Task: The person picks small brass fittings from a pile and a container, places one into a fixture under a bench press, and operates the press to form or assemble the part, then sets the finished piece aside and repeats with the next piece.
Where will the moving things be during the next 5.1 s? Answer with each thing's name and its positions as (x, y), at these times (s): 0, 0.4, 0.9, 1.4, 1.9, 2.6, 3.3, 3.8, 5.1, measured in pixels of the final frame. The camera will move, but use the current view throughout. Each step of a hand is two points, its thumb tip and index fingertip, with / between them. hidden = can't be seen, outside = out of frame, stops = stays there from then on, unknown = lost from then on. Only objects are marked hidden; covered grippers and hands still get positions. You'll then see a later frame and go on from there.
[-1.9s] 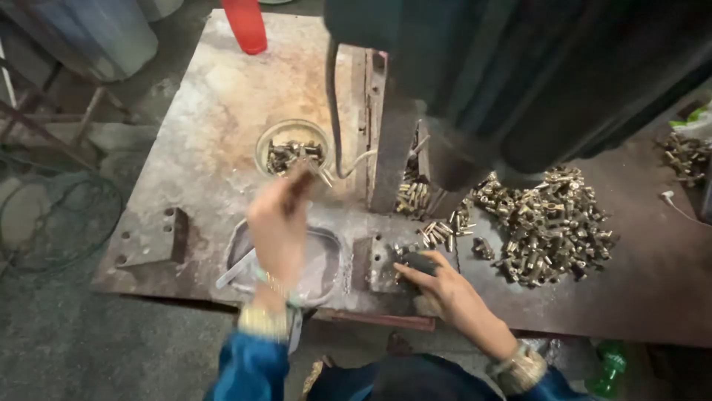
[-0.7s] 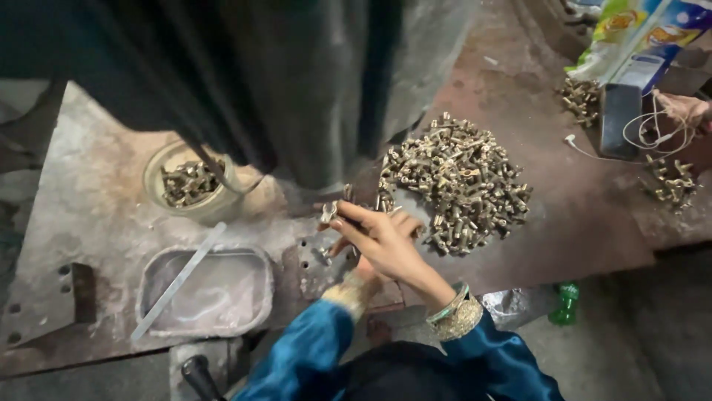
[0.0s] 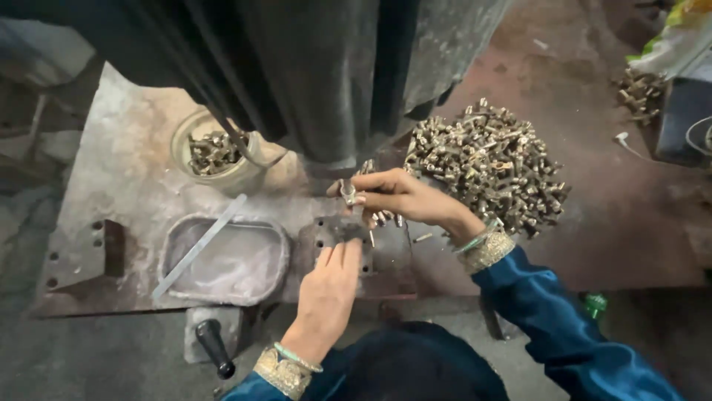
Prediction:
brass valve fitting: (348, 194) (349, 190) (354, 191) (355, 192) (356, 190) (354, 191) (348, 208) (353, 197) (185, 152)
small brass pin: hidden hidden hidden (295, 261) (338, 256) hidden hidden hidden hidden
left hand: (352, 274)/(365, 244) (429, 267)/(441, 255) (253, 269)/(255, 262) (284, 271)/(284, 262) (342, 268)/(332, 265) (315, 243)/(314, 227) (318, 235)/(324, 215) (333, 232)/(327, 221) (194, 155)/(183, 139)
right hand: (356, 201)/(334, 194) (357, 200)/(337, 186) (358, 197)/(344, 181) (358, 198)/(347, 177) (359, 199)/(347, 179) (358, 204)/(345, 188) (361, 218)/(353, 200) (356, 203)/(346, 183) (359, 262)/(327, 243)

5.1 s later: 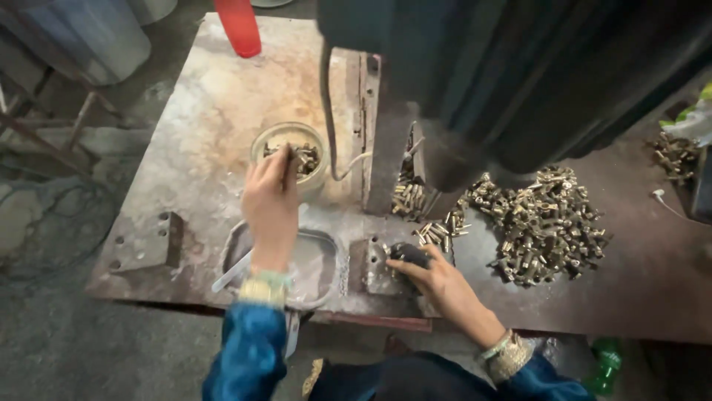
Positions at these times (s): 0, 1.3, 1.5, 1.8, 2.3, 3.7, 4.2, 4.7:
brass valve fitting: (396, 256) (425, 212) (422, 209) (434, 210) (436, 209) (431, 217) (437, 209) (434, 211)
brass valve fitting: hidden hidden (483, 228) (475, 281) hidden (409, 262) stops
small brass pin: hidden hidden hidden hidden hidden (339, 275) (400, 267) hidden
left hand: (292, 160)/(287, 144) (495, 219)/(506, 206) (489, 240)/(479, 224) (465, 285)/(471, 272) (401, 273)/(404, 258) (328, 279)/(327, 270) (387, 282)/(385, 274) (395, 263)/(391, 249)
right hand: (417, 282)/(390, 260) (422, 225)/(409, 218) (419, 228)/(415, 210) (434, 217)/(411, 206) (436, 216)/(413, 207) (437, 220)/(425, 201) (440, 209)/(432, 188) (432, 222)/(416, 204)

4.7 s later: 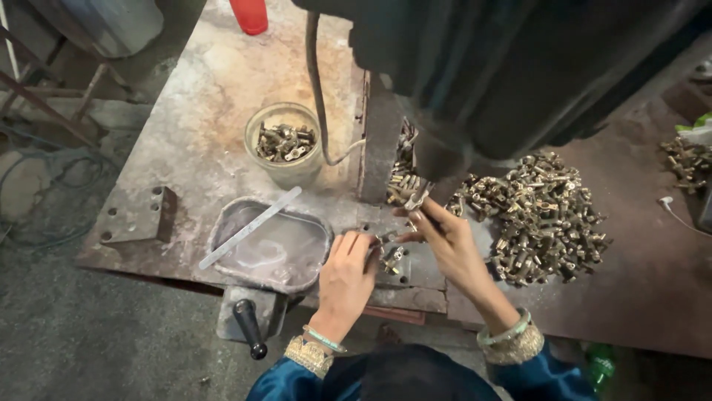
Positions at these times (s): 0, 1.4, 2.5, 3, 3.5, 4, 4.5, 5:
brass valve fitting: (415, 203) (409, 207) (264, 139) hidden hidden hidden hidden hidden
brass valve fitting: (393, 260) (393, 260) (390, 255) (419, 202) (414, 203) (419, 201) stops
brass valve fitting: hidden hidden hidden hidden hidden (455, 288) (403, 236) (402, 251)
left hand: (376, 253)/(373, 239) (370, 253)/(363, 234) (282, 158)/(282, 135) (412, 216)/(413, 193) (475, 225)/(488, 212) (449, 288)/(456, 275) (401, 273)/(408, 249) (431, 298)/(438, 289)
right hand: (415, 214)/(400, 195) (412, 216)/(401, 199) (403, 270)/(400, 252) (415, 220)/(413, 197) (412, 216)/(402, 199) (420, 213)/(400, 203) (423, 210)/(403, 200) (418, 214)/(408, 198)

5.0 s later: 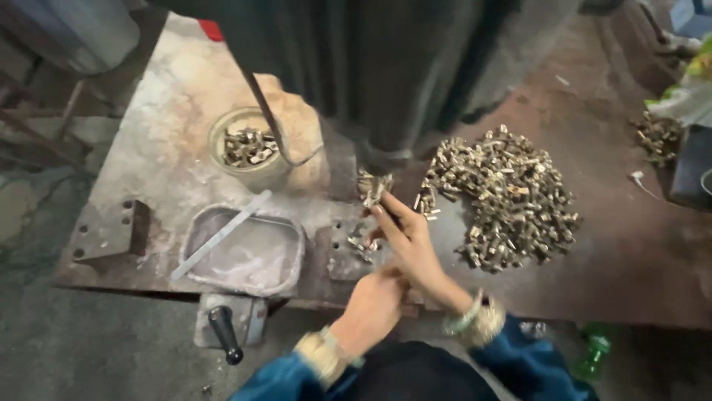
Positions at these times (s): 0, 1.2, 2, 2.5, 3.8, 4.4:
brass valve fitting: (362, 246) (362, 246) (362, 246) (362, 246) (370, 204) (364, 200)
left hand: (400, 293)/(406, 283) (353, 281)/(351, 273) (345, 241)/(342, 227) (344, 225)/(337, 202) (362, 218)/(359, 195) (402, 217)/(378, 205)

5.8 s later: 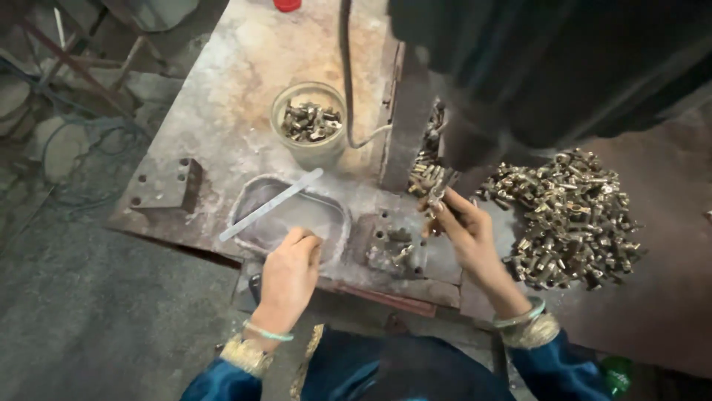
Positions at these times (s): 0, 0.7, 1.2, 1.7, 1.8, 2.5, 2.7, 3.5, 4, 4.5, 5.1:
brass valve fitting: (436, 200) (435, 198) (436, 200) (435, 198) (436, 193) (427, 225) (404, 254) hidden hidden hidden hidden
brass valve fitting: (400, 252) (400, 252) (400, 252) (400, 252) (400, 252) (400, 252) (406, 241) (431, 193) (425, 194) (430, 191) (437, 193)
brass valve fitting: hidden hidden hidden hidden hidden hidden hidden hidden hidden (450, 291) (408, 227)
left hand: (319, 249)/(321, 245) (378, 278)/(376, 268) (394, 253)/(392, 236) (388, 243)/(385, 221) (386, 246)/(381, 228) (393, 238)/(400, 219) (390, 247)/(387, 229) (425, 210)/(414, 178) (491, 279)/(514, 265) (448, 284)/(451, 275) (411, 262)/(418, 238)
right hand: (438, 206)/(426, 187) (436, 207)/(428, 186) (436, 208)/(426, 188) (436, 208)/(424, 188) (437, 207)/(426, 189) (430, 248)/(425, 230) (410, 276)/(402, 251) (429, 215)/(425, 194) (429, 206)/(417, 188) (437, 207)/(423, 187) (444, 204)/(421, 191)

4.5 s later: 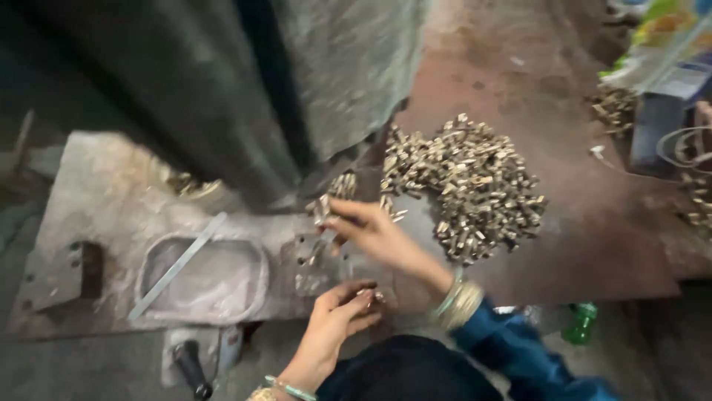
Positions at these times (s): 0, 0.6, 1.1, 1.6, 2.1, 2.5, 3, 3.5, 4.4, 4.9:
brass valve fitting: (322, 211) (327, 211) (334, 205) (335, 209) (334, 210) (332, 213) (329, 209) (330, 210) (333, 221) (326, 274)
brass valve fitting: (375, 297) (323, 246) (326, 264) (326, 264) (326, 264) (326, 264) (326, 264) (326, 264) (326, 264) hidden
small brass pin: hidden hidden hidden (251, 294) (304, 296) (319, 280) hidden hidden hidden hidden
left hand: (369, 293)/(373, 282) (332, 280)/(333, 255) (377, 300)/(381, 295) (242, 296)/(244, 290) (297, 304)/(293, 293) (321, 299)/(314, 292) (320, 261)/(316, 255) (307, 261)/(302, 246) (270, 246)/(248, 214) (298, 268)/(295, 252)
right hand: (329, 225)/(315, 208) (332, 222)/(311, 214) (334, 224)/(323, 205) (331, 222)/(323, 200) (332, 221)/(323, 201) (332, 224)/(320, 205) (331, 224)/(316, 206) (334, 225)/(318, 208) (336, 227)/(324, 207) (339, 285)/(327, 261)

